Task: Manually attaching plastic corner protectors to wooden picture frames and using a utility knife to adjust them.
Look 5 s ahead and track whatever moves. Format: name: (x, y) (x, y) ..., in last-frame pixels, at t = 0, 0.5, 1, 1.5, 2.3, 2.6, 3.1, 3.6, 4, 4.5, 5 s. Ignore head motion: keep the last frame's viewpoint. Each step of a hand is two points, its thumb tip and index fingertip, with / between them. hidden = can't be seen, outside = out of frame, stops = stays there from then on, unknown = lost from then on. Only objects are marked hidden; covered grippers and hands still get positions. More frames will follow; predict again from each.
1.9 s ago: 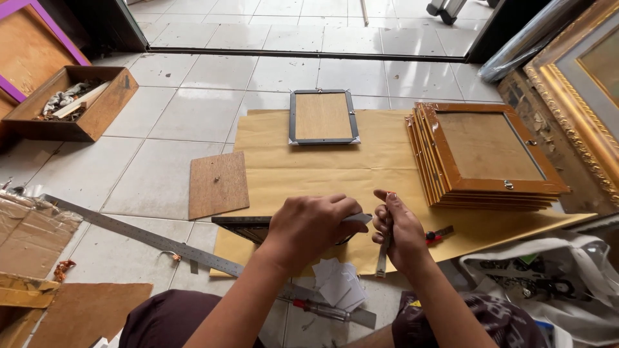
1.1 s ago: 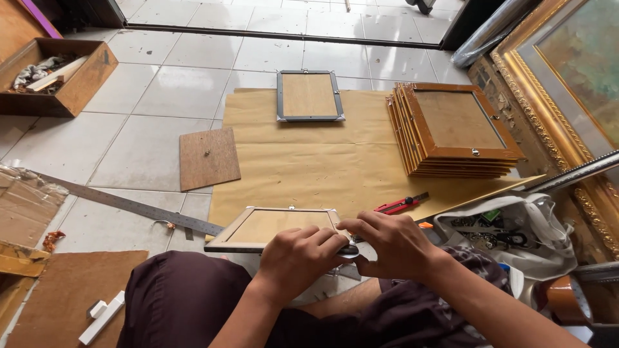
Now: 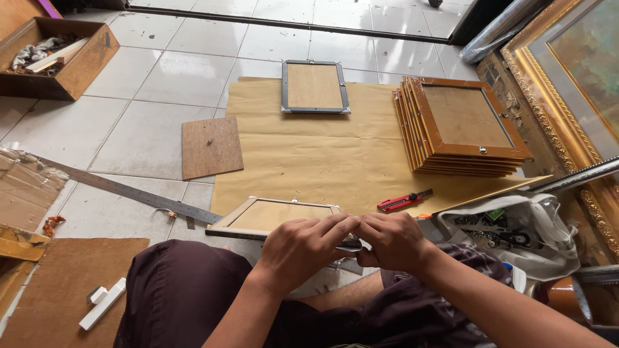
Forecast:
black picture frame with plywood backing: (279, 220) (292, 173) (303, 153) (305, 154) (300, 155) (302, 154) (293, 158) (296, 173) (293, 177) (290, 175) (283, 172)
small metal stapler with orange tip: (356, 239) (391, 160) (389, 146) (372, 150) (374, 149) (376, 161) (375, 156) (357, 192) (352, 198) (350, 190) (355, 180)
white corner protector: (348, 247) (354, 163) (359, 137) (351, 145) (357, 143) (358, 143) (363, 157) (359, 197) (353, 203) (350, 196) (350, 183)
left hand: (344, 247)/(353, 214) (358, 166)/(344, 158) (360, 138)/(348, 136) (354, 144)/(347, 138) (354, 141)/(348, 136) (354, 140)/(345, 136) (359, 155)/(347, 157) (355, 194)/(349, 186) (349, 200)/(343, 194) (344, 202)/(348, 167) (342, 185)/(347, 161)
right hand: (349, 249)/(349, 224) (376, 162)/(374, 144) (375, 146)/(380, 123) (354, 148)/(354, 129) (358, 145)/(355, 141) (376, 137)/(367, 133) (377, 150)/(361, 161) (347, 204)/(347, 185) (342, 210)/(340, 193) (343, 200)/(337, 184) (345, 190)/(343, 175)

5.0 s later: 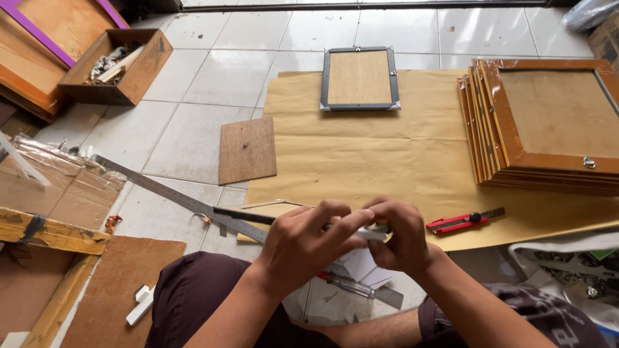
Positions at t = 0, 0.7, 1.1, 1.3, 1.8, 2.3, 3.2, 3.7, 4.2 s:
black picture frame with plywood backing: (285, 217) (347, 180) (306, 177) (310, 183) (312, 174) stops
small metal stapler with orange tip: (380, 228) (414, 193) (383, 199) (354, 222) (358, 207) (421, 180) (428, 167) (404, 186) (412, 183)
white corner protector: (371, 234) (433, 154) (215, 187) (225, 175) (228, 162) (229, 158) (235, 159) stops
white corner protector: hidden hidden hidden hidden (340, 227) (397, 157) (385, 149) (383, 148) (384, 161)
left hand: (362, 235)/(365, 211) (296, 192)/(297, 194) (328, 168)/(315, 167) (343, 170)/(323, 168) (344, 155)/(323, 154) (343, 155)/(340, 151) (389, 157)/(352, 152) (384, 154)/(354, 152) (385, 165)/(356, 164)
right hand: (366, 240)/(364, 221) (441, 155)/(429, 155) (373, 208)/(376, 206) (350, 229)/(350, 225) (346, 219)/(358, 218) (401, 163)/(409, 146) (395, 161)/(413, 163) (389, 172)/(397, 148) (385, 174)/(397, 157)

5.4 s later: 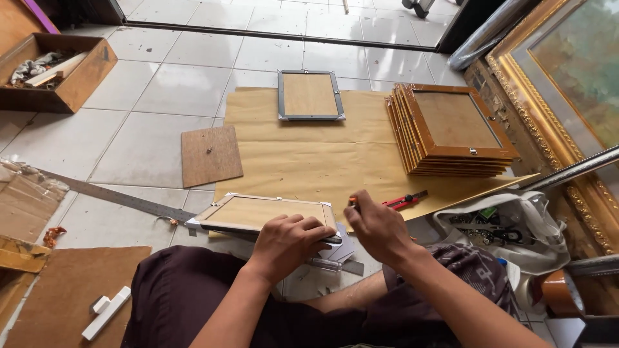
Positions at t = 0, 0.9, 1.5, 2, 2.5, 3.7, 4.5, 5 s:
black picture frame with plywood backing: (266, 216) (257, 215) (258, 210) (276, 170) (278, 160) (271, 159) (266, 175) (271, 176)
small metal stapler with orange tip: (354, 203) (336, 232) (337, 225) (372, 171) (349, 155) (357, 156) (345, 185) (341, 195)
white corner protector: (193, 223) (186, 222) (185, 213) (207, 148) (216, 131) (206, 138) (194, 171) (195, 175)
white corner protector: (332, 242) (329, 238) (327, 230) (338, 157) (337, 146) (341, 160) (340, 191) (342, 198)
left hand: (329, 243)/(329, 231) (326, 242)/(319, 232) (324, 234)/(316, 223) (331, 158)/(328, 151) (334, 145)/(329, 143) (333, 156)/(334, 152) (330, 194)/(334, 180) (329, 198)/(334, 185)
right hand: (345, 209)/(352, 208) (330, 241)/(332, 220) (330, 236)/(326, 214) (354, 172)/(358, 150) (340, 154)/(337, 137) (342, 173)/(342, 162) (347, 207)/(334, 171) (340, 206)/(333, 182)

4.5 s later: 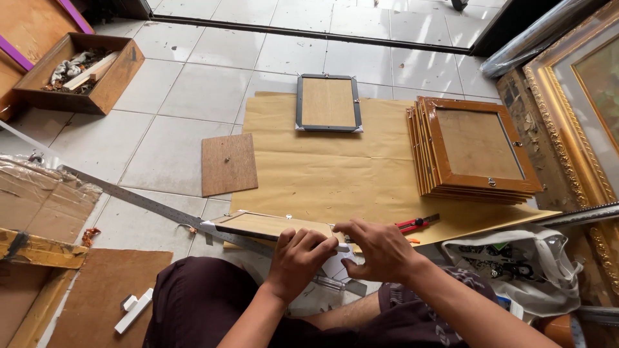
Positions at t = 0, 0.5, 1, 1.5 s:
small metal stapler with orange tip: (347, 239) (343, 247) (343, 245) (361, 223)
white corner protector: (207, 226) (208, 229) (208, 227) (213, 209)
white corner protector: (341, 248) (343, 253) (343, 251) (339, 228)
left hand: (332, 249)/(336, 238) (331, 252)/(336, 242) (335, 247)/(331, 243) (338, 230)/(337, 216)
right hand: (348, 260)/(338, 226) (341, 256)/(337, 234) (338, 252)/(338, 238) (343, 234)/(343, 217)

